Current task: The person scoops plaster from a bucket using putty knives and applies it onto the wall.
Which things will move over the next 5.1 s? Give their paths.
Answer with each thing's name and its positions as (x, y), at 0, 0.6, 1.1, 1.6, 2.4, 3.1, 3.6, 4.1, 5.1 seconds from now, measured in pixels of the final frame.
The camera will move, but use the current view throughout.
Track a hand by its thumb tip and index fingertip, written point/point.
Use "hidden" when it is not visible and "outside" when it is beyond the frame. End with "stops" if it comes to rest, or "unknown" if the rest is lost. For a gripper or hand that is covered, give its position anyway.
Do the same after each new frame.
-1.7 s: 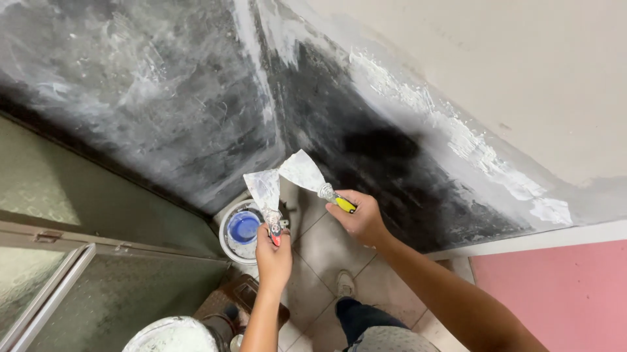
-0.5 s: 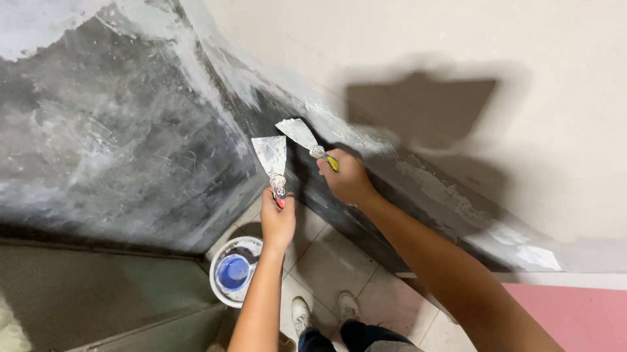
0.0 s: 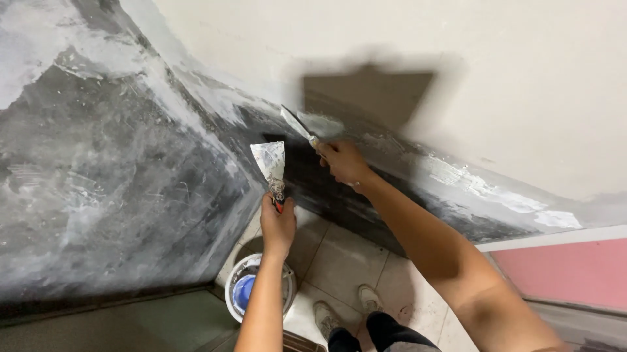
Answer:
red-handled putty knife: (274, 177) (271, 172) (272, 181) (273, 182) (275, 184) (277, 186) (281, 181) (279, 176) (287, 171)
yellow-handled putty knife: (308, 135) (312, 143) (312, 134) (295, 124) (316, 132) (311, 131) (316, 132) (312, 132) (330, 143)
left hand: (290, 198)/(286, 195) (287, 194)/(281, 189) (288, 202)/(281, 200) (287, 202)/(283, 200) (289, 205)/(283, 203) (291, 209)/(286, 205) (295, 203)/(289, 201) (294, 198)/(290, 196) (303, 192)/(298, 190)
right hand: (318, 147)/(317, 160) (323, 161)/(330, 167) (335, 151)/(321, 132) (315, 147)/(305, 125) (337, 153)/(325, 131) (334, 152)/(320, 132) (342, 156)/(328, 135) (331, 148)/(321, 132) (350, 164)/(339, 143)

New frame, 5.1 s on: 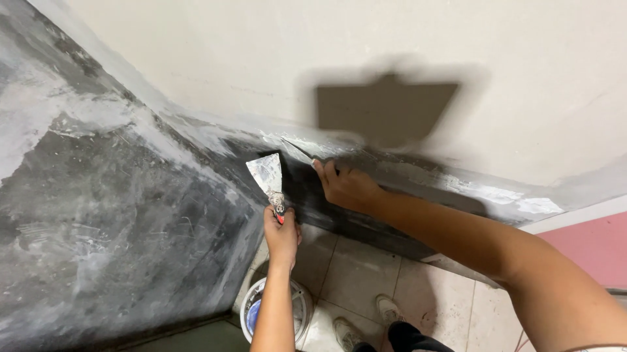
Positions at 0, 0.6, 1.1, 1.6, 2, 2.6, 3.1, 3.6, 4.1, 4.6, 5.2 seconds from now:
red-handled putty knife: (273, 190) (278, 196) (283, 206) (281, 216) (277, 217) (273, 219) (278, 222) (282, 218) (278, 219) (284, 217) (285, 213)
yellow-handled putty knife: (310, 158) (301, 151) (289, 148) (284, 149) (291, 149) (312, 169) (327, 204) (327, 217) (343, 221) (325, 203) (340, 228)
left hand: (291, 208)/(286, 206) (295, 215)/(291, 211) (301, 228)/(297, 224) (301, 240)/(296, 233) (297, 239)/(292, 236) (293, 241)/(287, 239) (297, 246)/(293, 242) (303, 247)/(298, 242) (301, 244)/(292, 241) (306, 245)/(296, 238) (312, 240)/(298, 234)
right hand: (332, 176)/(318, 158) (324, 168)/(307, 153) (311, 165)/(297, 148) (306, 164)/(291, 149) (315, 163)/(300, 149) (329, 193)/(326, 171) (343, 223)/(340, 199) (352, 219)/(339, 231) (365, 233)/(353, 236) (341, 219)/(338, 196) (356, 240)/(350, 249)

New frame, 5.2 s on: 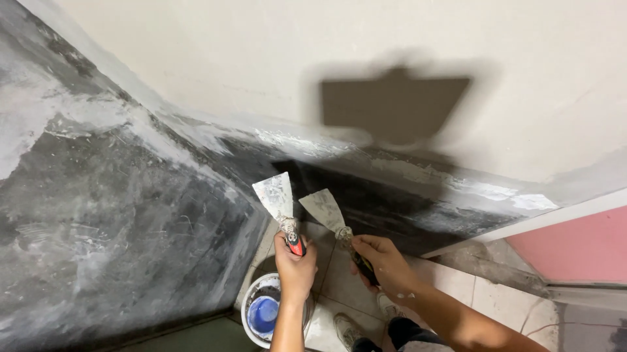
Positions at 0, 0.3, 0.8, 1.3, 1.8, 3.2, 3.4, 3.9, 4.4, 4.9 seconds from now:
red-handled putty knife: (284, 214) (287, 214) (290, 216) (290, 225) (289, 232) (304, 243) (305, 240) (299, 237) (296, 240) (281, 218)
yellow-handled putty knife: (339, 229) (332, 240) (322, 236) (313, 218) (284, 168) (270, 141) (273, 144) (267, 146) (277, 152) (290, 149)
left hand: (312, 241)/(298, 235) (314, 243)/(302, 233) (312, 243)/(301, 230) (313, 246)/(299, 237) (310, 253)/(297, 252) (323, 265)/(314, 262) (323, 262)/(315, 264) (318, 260)/(310, 259) (316, 261)/(306, 259) (301, 236)/(297, 239)
right hand: (355, 241)/(349, 250) (345, 250)/(334, 256) (333, 252)/(325, 252) (324, 231)/(315, 228) (298, 188)/(296, 167) (288, 157)/(278, 144) (299, 158)/(282, 149) (288, 159)/(274, 148) (303, 158)/(283, 153) (316, 159)/(304, 147)

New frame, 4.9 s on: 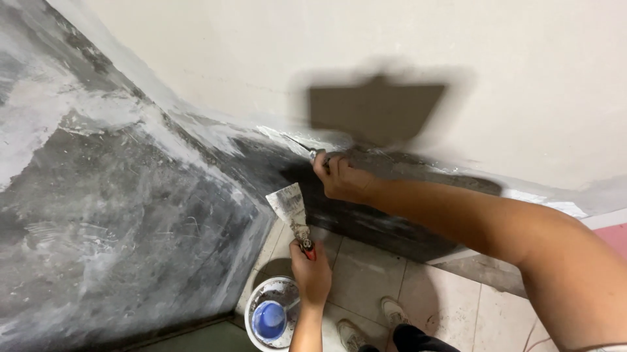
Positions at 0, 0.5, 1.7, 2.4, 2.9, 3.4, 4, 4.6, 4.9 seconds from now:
red-handled putty knife: (297, 222) (304, 228) (305, 231) (303, 240) (310, 241) (311, 240) (316, 242) (324, 242) (329, 244)
yellow-handled putty knife: (309, 152) (304, 152) (293, 148) (302, 153) (304, 149) (321, 159) (345, 209) (388, 238) (385, 236)
left hand: (318, 241)/(313, 245) (324, 246)/(318, 246) (324, 251)/(318, 252) (323, 261)/(316, 259) (330, 263)/(321, 262) (331, 264)/(324, 263) (336, 263)/(327, 260) (343, 265)/(341, 262) (349, 269)/(343, 268)
right hand: (334, 162)/(323, 150) (324, 160)/(309, 155) (323, 158)/(302, 152) (328, 162)/(306, 155) (328, 157)/(310, 148) (347, 166)/(327, 156) (378, 230)/(353, 210) (414, 257)/(395, 242) (398, 260)/(392, 234)

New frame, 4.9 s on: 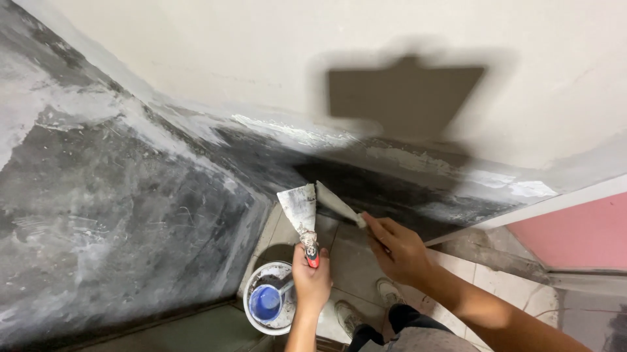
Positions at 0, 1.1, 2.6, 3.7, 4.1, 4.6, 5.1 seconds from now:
red-handled putty knife: (306, 227) (313, 224) (302, 236) (305, 246) (312, 249) (316, 252) (317, 248)
yellow-handled putty knife: (354, 216) (357, 222) (330, 216) (245, 130) (255, 124) stops
left hand: (326, 250)/(319, 249) (331, 247)/(326, 244) (316, 257)/(309, 248) (318, 266)/(313, 266) (324, 271)/(319, 266) (328, 273)/(322, 273) (330, 270)/(324, 269)
right hand: (368, 239)/(359, 214) (382, 237)/(366, 222) (348, 231)/(341, 218) (269, 141)/(252, 134) (281, 133)/(278, 126) (278, 131)/(276, 126) (277, 134)/(268, 125)

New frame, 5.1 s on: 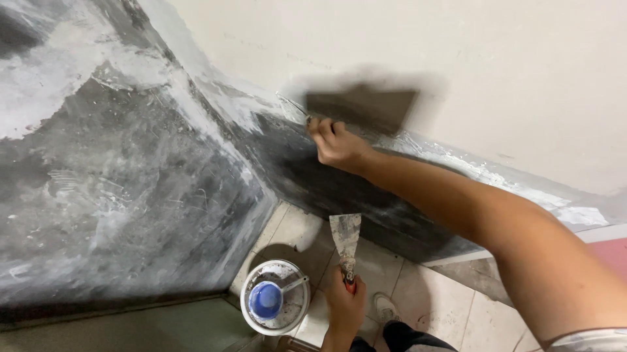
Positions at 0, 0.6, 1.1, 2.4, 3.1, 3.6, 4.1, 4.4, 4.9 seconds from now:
yellow-handled putty knife: (305, 116) (313, 117) (309, 118) (330, 136) (310, 125) (317, 135) (319, 129) (339, 138) (336, 144)
right hand: (329, 133)/(322, 122) (336, 133)/(330, 123) (327, 136)/(318, 120) (351, 149)/(334, 138) (326, 141)/(312, 128) (335, 151)/(319, 138) (339, 142)/(325, 128) (361, 149)/(340, 139) (357, 157)/(340, 145)

